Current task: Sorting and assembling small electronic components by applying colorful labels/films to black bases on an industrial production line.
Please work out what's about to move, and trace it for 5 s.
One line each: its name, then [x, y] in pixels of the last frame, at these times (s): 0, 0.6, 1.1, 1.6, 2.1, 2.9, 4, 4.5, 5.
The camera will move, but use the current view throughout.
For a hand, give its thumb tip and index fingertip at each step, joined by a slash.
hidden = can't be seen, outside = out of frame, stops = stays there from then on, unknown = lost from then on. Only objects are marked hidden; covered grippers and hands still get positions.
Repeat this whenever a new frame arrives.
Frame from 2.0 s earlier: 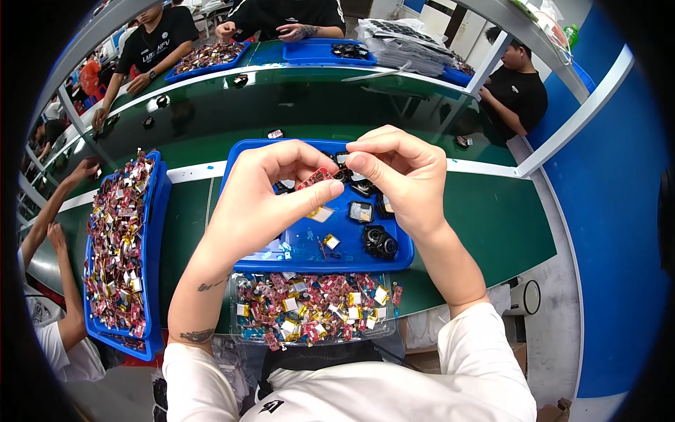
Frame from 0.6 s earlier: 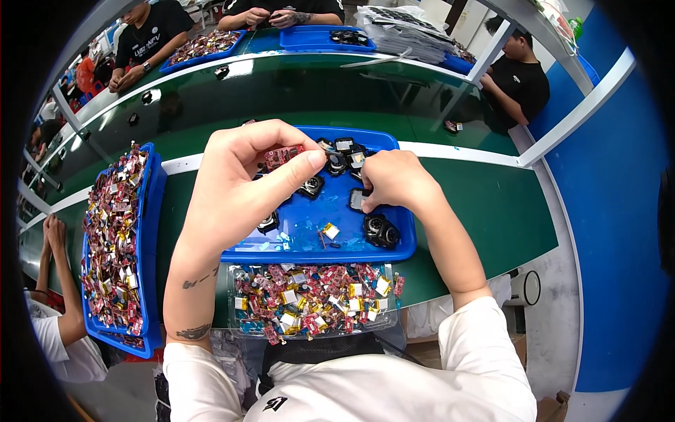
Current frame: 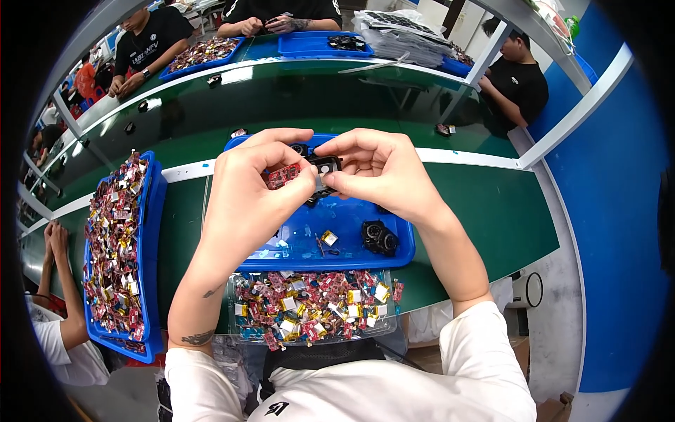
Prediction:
red circuit board with battery: [283, 176] [281, 176] [331, 166] [330, 152] [332, 160] [312, 125] [282, 131] stops
black watch casing: [326, 172] [324, 172] [340, 150] [342, 148] [347, 159] [310, 127] [282, 133] stops
red circuit board with battery: hidden hidden hidden hidden hidden hidden hidden [321, 237] [319, 186]
left hand: [309, 171]/[304, 174] [306, 167]/[302, 171] [318, 168]/[311, 157] [320, 170]/[315, 165] [322, 168]/[317, 161] [307, 124]/[296, 119] [299, 180]/[291, 183] [301, 209]/[302, 197] [295, 215]/[288, 209]
right hand: [328, 180]/[320, 154] [327, 172]/[319, 155] [351, 144]/[350, 133] [349, 141]/[342, 124] [343, 163]/[345, 145] [355, 182]/[354, 163] [330, 293]/[332, 275] [328, 230]/[319, 211] [334, 180]/[333, 162]

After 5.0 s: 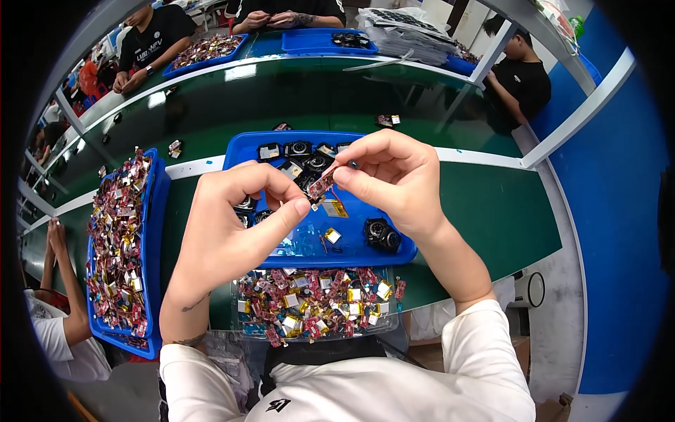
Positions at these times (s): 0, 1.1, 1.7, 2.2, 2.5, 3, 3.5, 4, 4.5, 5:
red circuit board with battery: [322, 185] [278, 187] [282, 193] [274, 192] [273, 187] [269, 184] [266, 182] [267, 180] [278, 194] [276, 193]
black watch casing: hidden hidden hidden hidden [352, 184] [338, 171] [316, 189] [324, 174] [318, 183] [317, 183]
left hand: [297, 214]/[291, 208] [305, 193]/[304, 187] [313, 201]/[312, 200] [308, 201]/[305, 197] [304, 194]/[301, 193] [302, 187]/[302, 181] [298, 182]/[297, 178] [298, 178]/[293, 179] [301, 185]/[295, 194] [300, 183]/[294, 192]
right hand: [336, 179]/[335, 161] [334, 180]/[332, 171] [336, 180]/[342, 183] [377, 239]/[367, 207] [341, 197]/[358, 186] [327, 172]/[315, 147] [318, 183]/[303, 167] [326, 165]/[329, 151] [319, 185]/[303, 160] [315, 189]/[301, 164]

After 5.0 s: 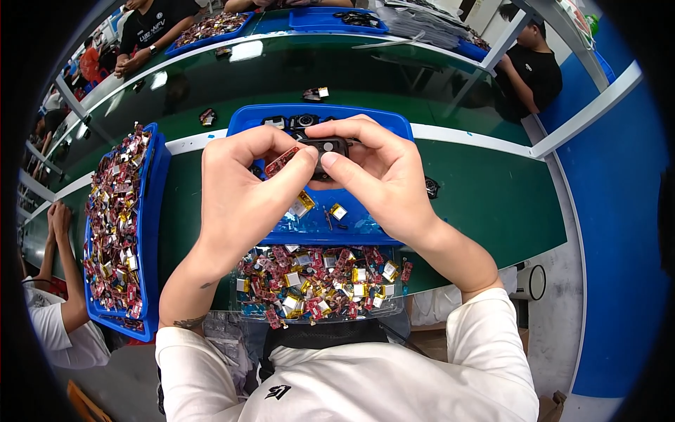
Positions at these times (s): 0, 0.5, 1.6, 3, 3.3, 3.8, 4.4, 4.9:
red circuit board with battery: [282, 162] [301, 157] [328, 145] hidden [243, 90] stops
black watch casing: [326, 154] [337, 151] [342, 142] hidden [241, 93] stops
red circuit board with battery: [335, 215] [335, 215] [335, 215] [333, 211] [313, 163] [317, 145] [300, 131] [286, 148]
left hand: [308, 150]/[302, 161] [319, 154]/[313, 156] [321, 147]/[305, 144] [292, 124]/[302, 118] [300, 143]/[301, 140] [295, 147]/[294, 137] [288, 127]/[288, 128] [310, 152]/[308, 146]
right hand: [325, 157]/[310, 130] [334, 144]/[320, 127] [342, 148]/[350, 129] [338, 220]/[343, 206] [329, 168]/[317, 151] [336, 143]/[339, 129] [329, 156]/[316, 137] [335, 141]/[333, 134]

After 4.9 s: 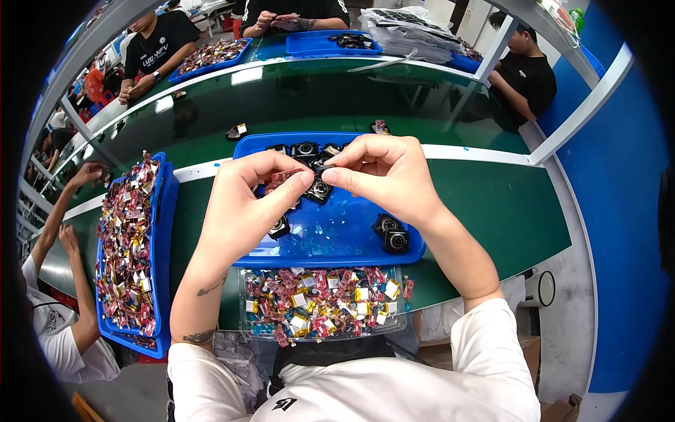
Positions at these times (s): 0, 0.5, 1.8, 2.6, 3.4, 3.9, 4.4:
red circuit board with battery: [286, 179] [283, 183] [282, 190] [291, 192] [318, 182] [338, 182] [338, 177]
black watch casing: hidden hidden [362, 186] [331, 191] [339, 185] [353, 176] [354, 175]
left hand: [308, 182]/[307, 176] [313, 186]/[310, 181] [307, 193]/[304, 188] [309, 183]/[308, 179] [315, 185]/[314, 170] [323, 186]/[321, 182] [320, 179]/[317, 176]
right hand: [330, 171]/[328, 164] [334, 179]/[330, 185] [361, 179]/[365, 157] [329, 190]/[316, 159] [341, 167]/[333, 155] [345, 164]/[351, 155] [341, 174]/[350, 159]

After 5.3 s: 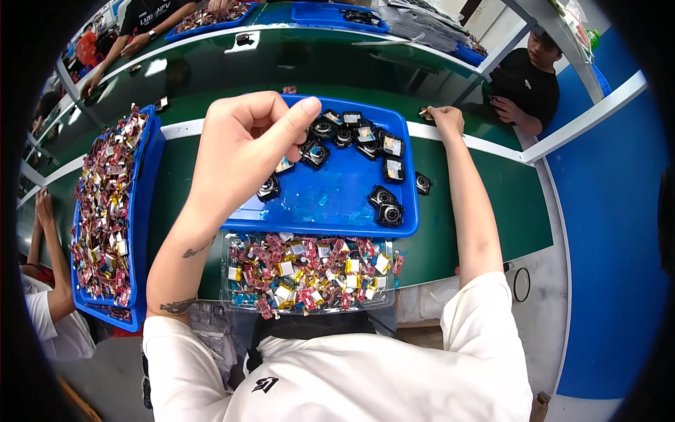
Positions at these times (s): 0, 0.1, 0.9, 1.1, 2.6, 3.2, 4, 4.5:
red circuit board with battery: [425, 112] [428, 113] [338, 90] stops
black watch casing: [428, 115] [429, 115] [338, 92] stops
red circuit board with battery: hidden hidden [337, 247] [353, 173] [297, 143] [299, 141] [201, 81] [217, 87]
left hand: [317, 108]/[297, 138] [320, 101]/[297, 149] [336, 142]/[319, 152] [324, 155]/[324, 146] [326, 144]/[326, 132] [326, 147]/[324, 145] [224, 67]/[235, 73] [252, 74]/[259, 81]
right hand: [430, 107]/[435, 113] [430, 103]/[437, 106] [344, 253]/[339, 243] [353, 184]/[348, 146] [357, 134]/[349, 121] [356, 139]/[361, 125] [263, 168]/[248, 146] [315, 141]/[310, 126]

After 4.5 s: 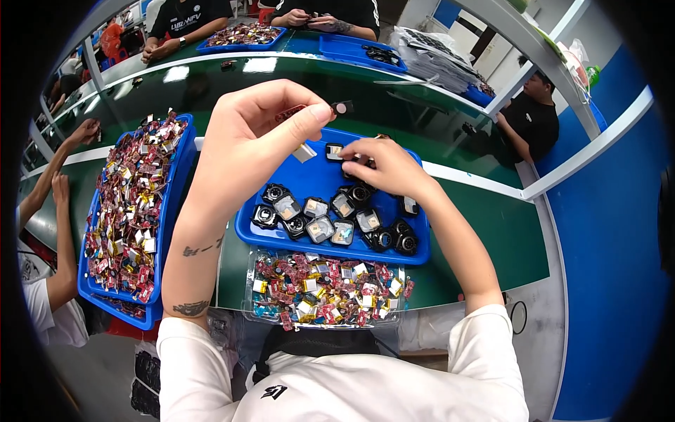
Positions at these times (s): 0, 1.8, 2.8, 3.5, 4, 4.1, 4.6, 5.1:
red circuit board with battery: [292, 115] [329, 155] [381, 153] [394, 123] [440, 153] stops
black watch casing: [356, 160] [364, 158] [390, 149] [399, 122] [442, 155] [442, 156] [436, 158] [436, 158]
red circuit board with battery: hidden hidden hidden hidden hidden hidden [347, 287] [358, 182]
left hand: [326, 111]/[326, 117] [339, 151]/[336, 155] [359, 156]/[353, 155] [348, 140]/[332, 133] [337, 119]/[335, 144] [335, 115]/[331, 151] [364, 159]/[354, 168] [349, 180]/[356, 171]
right hand: [346, 172]/[341, 158] [354, 160]/[343, 140] [375, 152]/[379, 140] [402, 120]/[403, 113] [441, 146]/[444, 147] [430, 149]/[433, 146] [358, 288]/[356, 276] [375, 182]/[367, 176]

